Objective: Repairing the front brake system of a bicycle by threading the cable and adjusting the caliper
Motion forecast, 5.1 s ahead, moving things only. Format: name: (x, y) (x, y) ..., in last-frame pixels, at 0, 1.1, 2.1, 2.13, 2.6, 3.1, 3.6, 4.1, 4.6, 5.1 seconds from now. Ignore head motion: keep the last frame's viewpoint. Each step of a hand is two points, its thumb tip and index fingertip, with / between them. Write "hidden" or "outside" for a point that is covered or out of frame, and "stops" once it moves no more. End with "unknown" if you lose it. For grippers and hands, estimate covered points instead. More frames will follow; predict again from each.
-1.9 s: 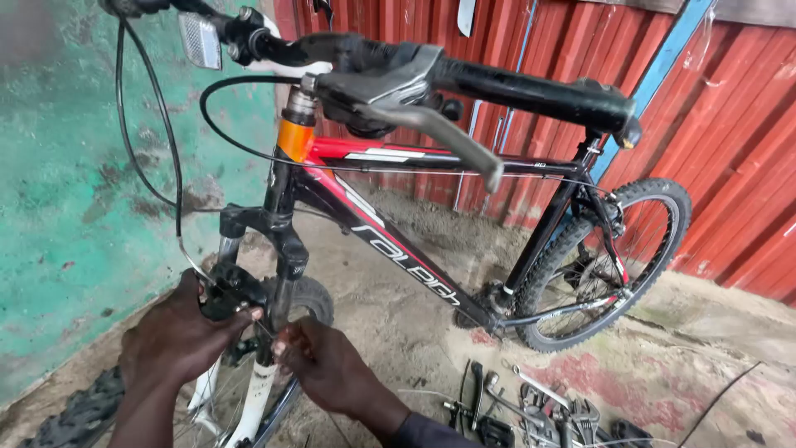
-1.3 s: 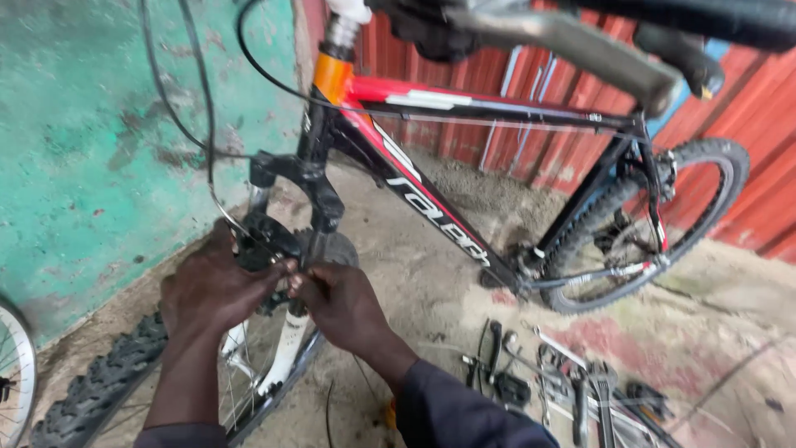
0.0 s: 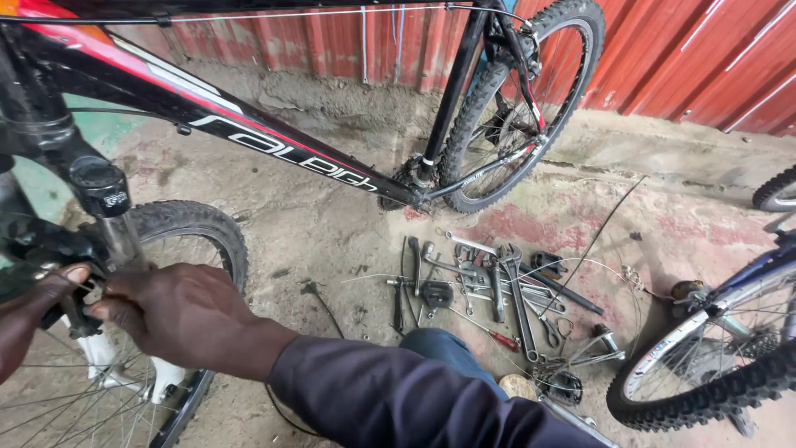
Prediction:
front brake cable with black housing: (82, 285) (105, 286) (96, 267) (95, 267) (106, 266) (93, 267) (89, 268) (87, 270) (61, 276) (57, 272)
left hand: (74, 270)/(66, 258) (76, 268)/(4, 260) (73, 267)/outside (73, 267)/outside (74, 278)/outside (92, 295)/outside (84, 285)/outside (86, 282)/outside (85, 284)/outside (77, 295)/outside
right hand: (96, 311)/(118, 307) (125, 320)/(133, 307) (162, 279)/(165, 291) (163, 280)/(165, 292) (171, 284)/(163, 286) (172, 285)/(155, 293) (166, 289)/(158, 296) (148, 297)/(150, 308) (89, 302)/(108, 321) (106, 279)/(84, 284)

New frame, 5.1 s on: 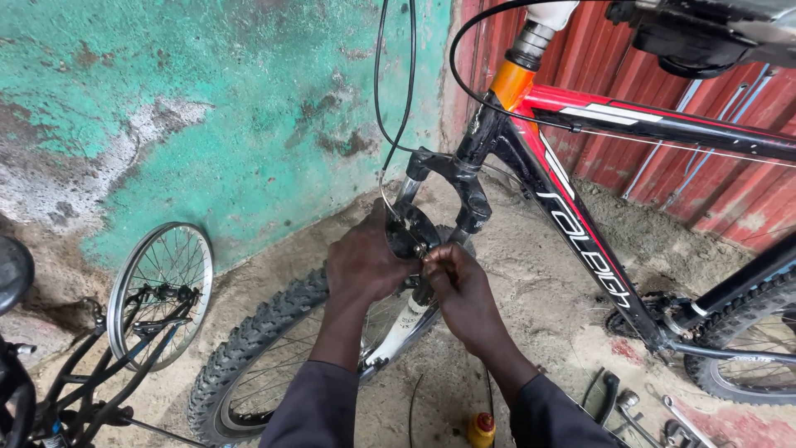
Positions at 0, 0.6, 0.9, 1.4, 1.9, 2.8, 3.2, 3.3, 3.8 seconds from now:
right hand: (436, 265)/(424, 261) (438, 265)/(424, 274) (441, 267)/(431, 273) (432, 257)/(428, 254) (430, 258)/(426, 249) (428, 258)/(423, 250) (466, 257)/(471, 224) (470, 257)/(473, 221) (485, 254)/(494, 256)

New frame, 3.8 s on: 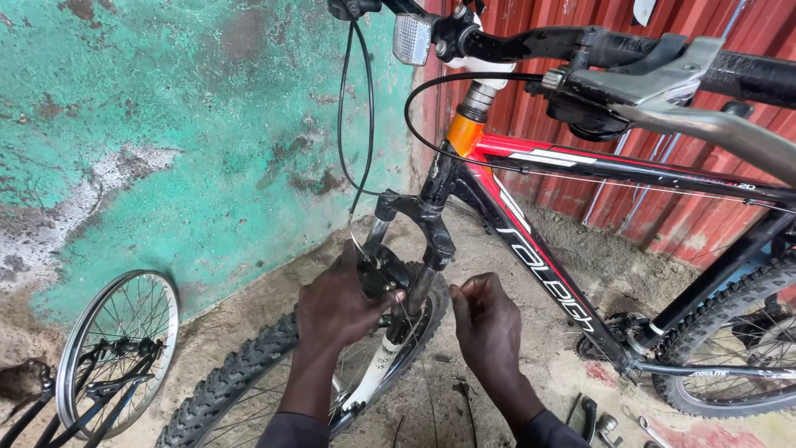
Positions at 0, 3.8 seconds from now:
front brake cable with black housing: (388, 284) (364, 208)
left hand: (401, 295)/(353, 248) (381, 272)/(365, 244)
right hand: (454, 291)/(462, 293) (387, 176)/(375, 173)

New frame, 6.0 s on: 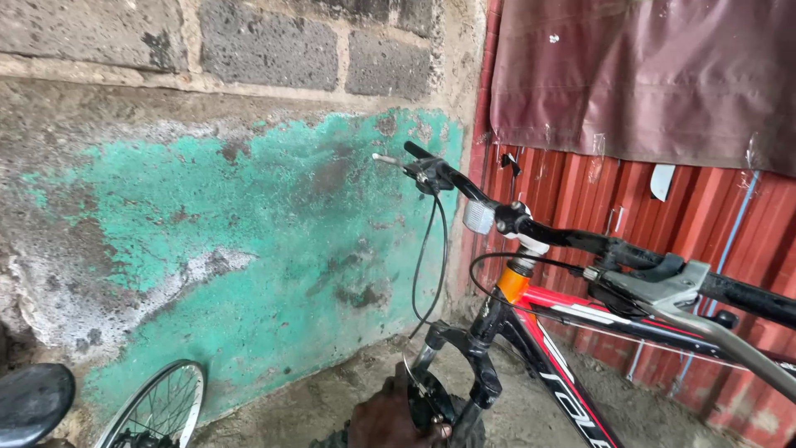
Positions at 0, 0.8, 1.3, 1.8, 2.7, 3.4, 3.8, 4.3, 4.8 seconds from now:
left hand: (451, 425)/(399, 357) (455, 437)/(406, 366) (452, 441)/(400, 373) (458, 446)/(406, 381) (459, 443)/(403, 370) (447, 447)/(408, 379) outside/(406, 382) (441, 445)/(409, 389) outside/(403, 381)

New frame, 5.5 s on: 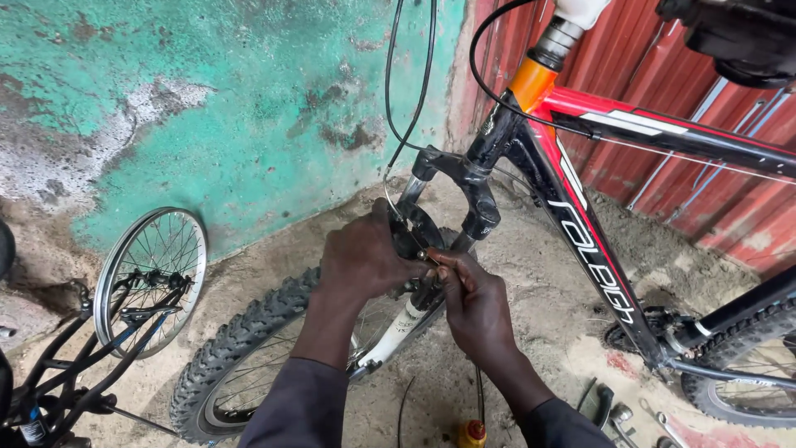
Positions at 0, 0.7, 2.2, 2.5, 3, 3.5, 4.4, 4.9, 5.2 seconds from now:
front brake cable with black housing: (419, 246) (420, 243) (424, 242) (404, 225) (411, 153) (403, 161) (407, 165) (415, 224) (423, 234)
left hand: (430, 273)/(382, 211) (434, 267)/(389, 233) (435, 261)/(394, 204) (431, 264)/(390, 216) (424, 261)/(382, 207) (420, 260)/(378, 205) (421, 261)/(382, 211) (431, 261)/(381, 208) (431, 258)/(379, 197)
right hand: (445, 267)/(428, 244) (446, 278)/(431, 251) (441, 277)/(444, 244) (463, 199)/(456, 192) (434, 102)/(432, 109) (416, 122)/(412, 132) (432, 128)/(425, 139) (441, 220)/(436, 222) (473, 258)/(466, 264)

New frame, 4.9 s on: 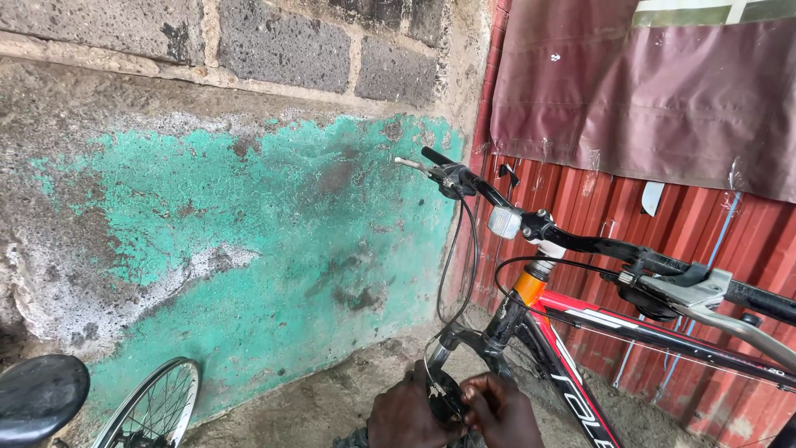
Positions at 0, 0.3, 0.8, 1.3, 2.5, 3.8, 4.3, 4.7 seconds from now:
front brake cable with black housing: (440, 391) (445, 401) (454, 423) (452, 424) (454, 428) (451, 413) stops
right hand: (469, 389)/(464, 390) (498, 428)/(490, 435) outside outside outside (474, 435)/(466, 425) stops

